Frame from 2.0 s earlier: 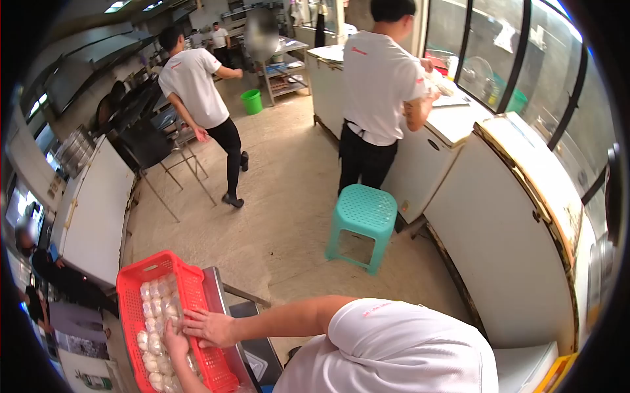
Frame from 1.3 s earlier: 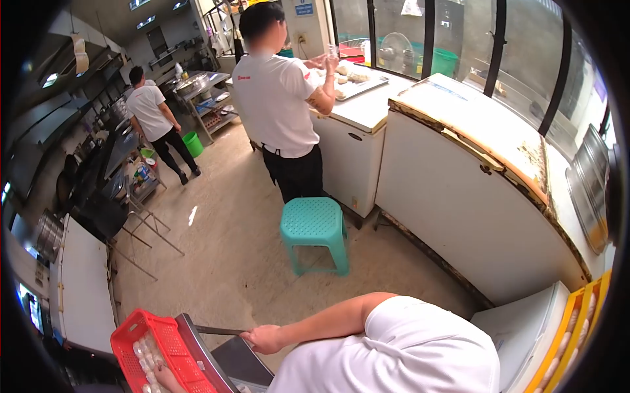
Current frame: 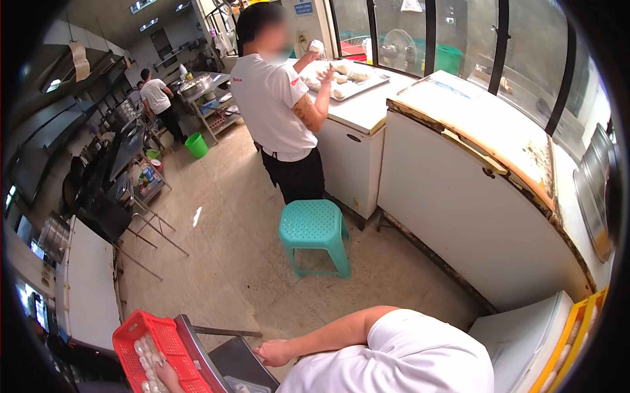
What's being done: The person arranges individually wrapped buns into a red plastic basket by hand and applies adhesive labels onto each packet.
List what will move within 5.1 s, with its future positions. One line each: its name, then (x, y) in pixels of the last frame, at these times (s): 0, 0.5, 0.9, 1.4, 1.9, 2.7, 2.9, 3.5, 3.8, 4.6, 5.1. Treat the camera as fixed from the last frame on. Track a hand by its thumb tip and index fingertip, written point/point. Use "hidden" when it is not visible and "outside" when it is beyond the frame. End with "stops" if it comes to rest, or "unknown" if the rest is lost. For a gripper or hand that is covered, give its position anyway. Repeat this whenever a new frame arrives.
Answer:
left hand: (160, 354)/(158, 359) (159, 353)/(166, 366) (158, 353)/(165, 364) (160, 354)/(167, 364) (161, 354)/(167, 364) (160, 353)/(165, 362) (160, 354)/(166, 362) (156, 362)/(156, 364) outside unknown
right hand: (266, 364)/(254, 352) (270, 363)/(260, 352) (270, 363)/(261, 351) (271, 364)/(262, 352) (270, 366)/(261, 355) (269, 368)/(258, 357) (263, 369)/(252, 358) (139, 362)/(133, 358) (155, 369)/(153, 363) outside (137, 388)/(143, 389)

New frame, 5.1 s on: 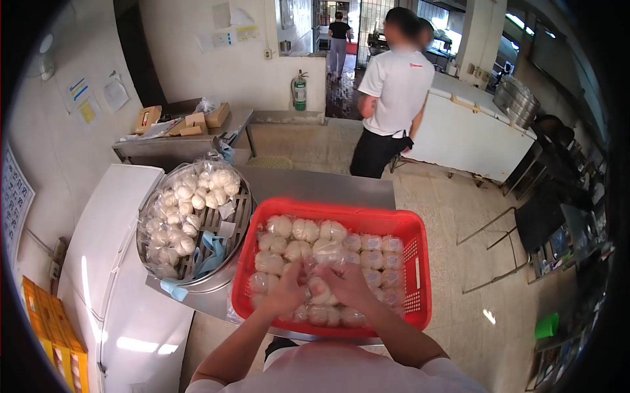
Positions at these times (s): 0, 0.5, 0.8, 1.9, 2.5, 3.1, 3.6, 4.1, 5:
plastic-wrapped white bun: (320, 287) (322, 287) (308, 289) (351, 267) (346, 267) (353, 266) (359, 267) stops
plastic-wrapped white bun: hidden hidden hidden hidden hidden hidden hidden (177, 183) (306, 303)
left hand: (325, 284)/(314, 260) (342, 293)/(333, 278) (315, 284)/(322, 276) (311, 289)/(308, 282) (310, 295)/(310, 286) (305, 302)/(308, 292) (188, 205)/(185, 206) (181, 182)/(183, 182) (301, 280)/(318, 283)
right hand: (318, 271)/(317, 273) (329, 264)/(321, 263) (303, 287)/(304, 270) (338, 261)/(348, 261) (330, 262)/(347, 262) (338, 271)/(359, 256) (245, 277)/(259, 258) (223, 289)/(231, 265) (299, 309)/(297, 287)

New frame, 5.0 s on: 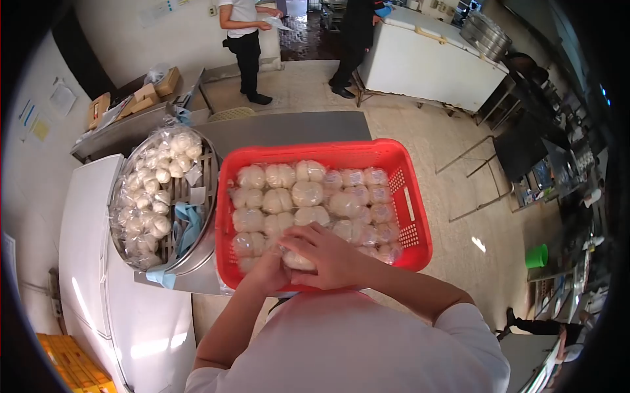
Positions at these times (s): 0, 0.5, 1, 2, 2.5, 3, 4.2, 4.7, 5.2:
plastic-wrapped white bun: (298, 258) (337, 185) (334, 182) (338, 173) stops
plastic-wrapped white bun: hidden hidden hidden (171, 232) (280, 242) (321, 252) (349, 188) (345, 191) (350, 197)
left hand: (287, 233)/(306, 232) (299, 235)/(304, 231) (245, 226)/(248, 220) (166, 234)/(164, 230) (296, 256)/(286, 226) (332, 275)/(334, 250) (353, 218)/(350, 190) (331, 190)/(336, 179) (337, 198)/(346, 188)
right hand: (293, 267)/(285, 243) (335, 167)/(341, 174) (327, 176)/(336, 170) (195, 243)/(191, 211) (270, 224)/(271, 218) (316, 262)/(315, 234) (343, 169)/(356, 164) (375, 200)/(384, 195) (344, 217)/(360, 205)

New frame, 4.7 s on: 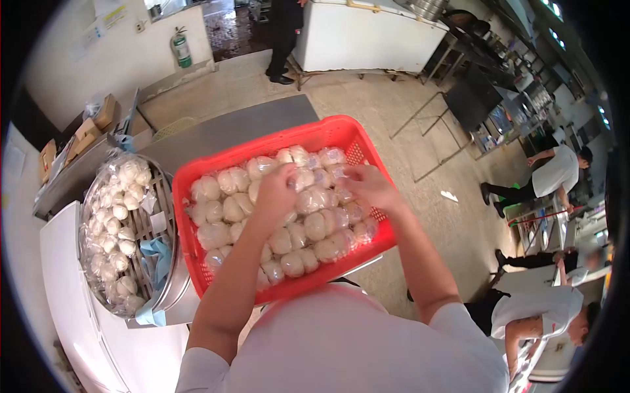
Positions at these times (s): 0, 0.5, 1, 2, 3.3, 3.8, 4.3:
left hand: (289, 182)/(292, 169) (297, 189)/(304, 176) (306, 207)/(306, 193) (300, 203)/(295, 179) (270, 277)/(265, 260) (134, 243)/(132, 238) (135, 198)/(131, 189)
right hand: (337, 181)/(346, 173) (310, 206)/(323, 189) (297, 181)/(306, 175) (302, 205)/(317, 200) (322, 250)/(293, 238) (228, 270)/(236, 274) (223, 266)/(232, 273)

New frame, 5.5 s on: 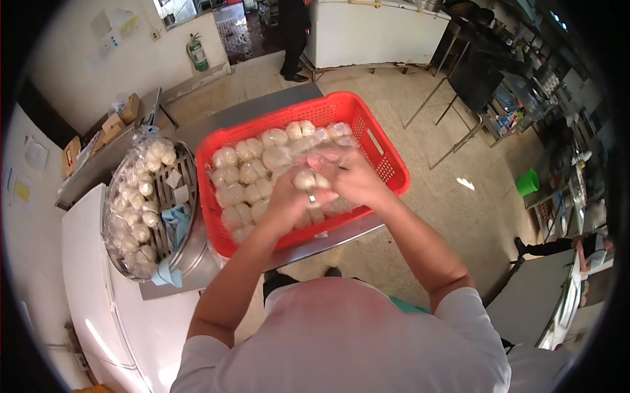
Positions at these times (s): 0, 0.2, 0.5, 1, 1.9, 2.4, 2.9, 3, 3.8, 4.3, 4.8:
plastic-wrapped white bun: (310, 181) (325, 176) (354, 161) (358, 187) (345, 193) (337, 204) stops
plastic-wrapped white bun: hidden hidden hidden hidden hidden hidden hidden hidden hidden (152, 148) (136, 176)
left hand: (332, 194)/(325, 173) (324, 152)/(339, 154) (349, 141)/(360, 155) (345, 206)/(341, 209) (321, 222)/(324, 208) (317, 252)/(325, 227) (311, 256)/(325, 234) (300, 274)/(311, 248) (139, 219)/(136, 209) (154, 142)/(141, 143) (133, 156)/(135, 155)
right hand: (310, 162)/(301, 159) (330, 190)/(321, 144) (351, 170)/(350, 137) (362, 189)/(358, 179) (329, 196)/(348, 186) (318, 259)/(336, 233) (303, 260)/(325, 231) (299, 263)/(316, 240) (200, 238)/(202, 231) (201, 238)/(203, 229) (175, 212)/(197, 191)

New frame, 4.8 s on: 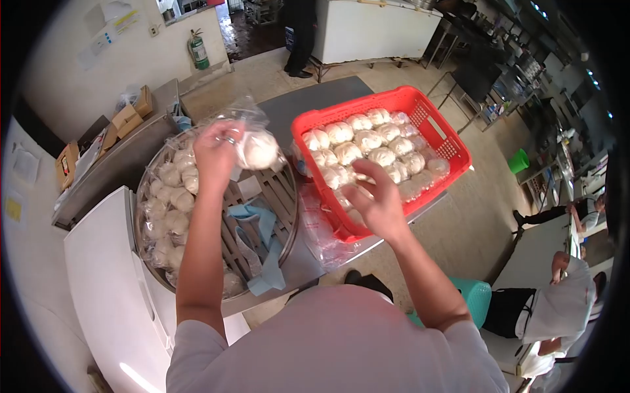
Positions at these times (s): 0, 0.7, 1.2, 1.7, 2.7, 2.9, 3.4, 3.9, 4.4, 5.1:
plastic-wrapped white bun: (258, 149) (427, 186) (464, 123) (404, 143) (433, 164) (433, 155) stops
left hand: (237, 127)/(239, 126) (449, 197)/(428, 175) (485, 105)/(469, 114) (428, 139)/(405, 124) (372, 167)/(366, 156) (408, 183)/(406, 175) (399, 191)/(396, 186) (407, 181)/(407, 178) (429, 182)/(429, 175) (428, 183)/(425, 179)
right hand: (346, 186)/(359, 164) (447, 173)/(444, 161) (481, 126)/(486, 98) (425, 152)/(421, 120) (437, 165)/(435, 154) (432, 164)/(432, 156) (424, 176)/(424, 177) (419, 183)/(425, 175) (430, 174)/(425, 175) (412, 155)/(414, 154)

